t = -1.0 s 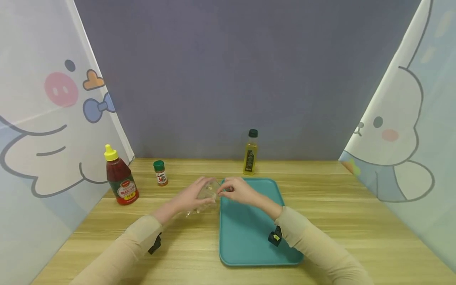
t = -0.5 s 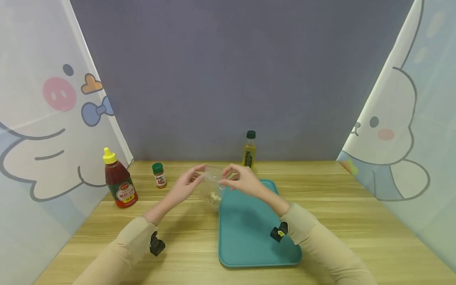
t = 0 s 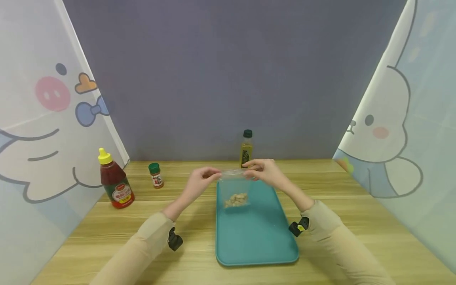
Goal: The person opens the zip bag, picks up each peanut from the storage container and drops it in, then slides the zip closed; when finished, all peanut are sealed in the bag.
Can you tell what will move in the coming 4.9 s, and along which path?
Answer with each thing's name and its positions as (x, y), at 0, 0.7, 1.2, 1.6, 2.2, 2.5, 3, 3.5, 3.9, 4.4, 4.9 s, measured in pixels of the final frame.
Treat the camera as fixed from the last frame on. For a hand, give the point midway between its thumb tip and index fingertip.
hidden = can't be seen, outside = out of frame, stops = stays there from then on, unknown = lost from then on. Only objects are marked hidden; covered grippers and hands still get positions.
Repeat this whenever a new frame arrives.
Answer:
clear zip bag with peanuts: (234, 188) (236, 186) (233, 188) (235, 191) (235, 192) (233, 192) (232, 189) (232, 191) (229, 190) (200, 197) (196, 211)
left hand: (220, 176) (224, 175) (226, 176) (227, 176) (228, 179) (225, 179) (222, 177) (220, 178) (213, 178) (181, 185) (182, 196)
right hand: (243, 172) (247, 172) (233, 174) (231, 177) (233, 179) (236, 179) (244, 178) (247, 179) (242, 176) (211, 185) (207, 194)

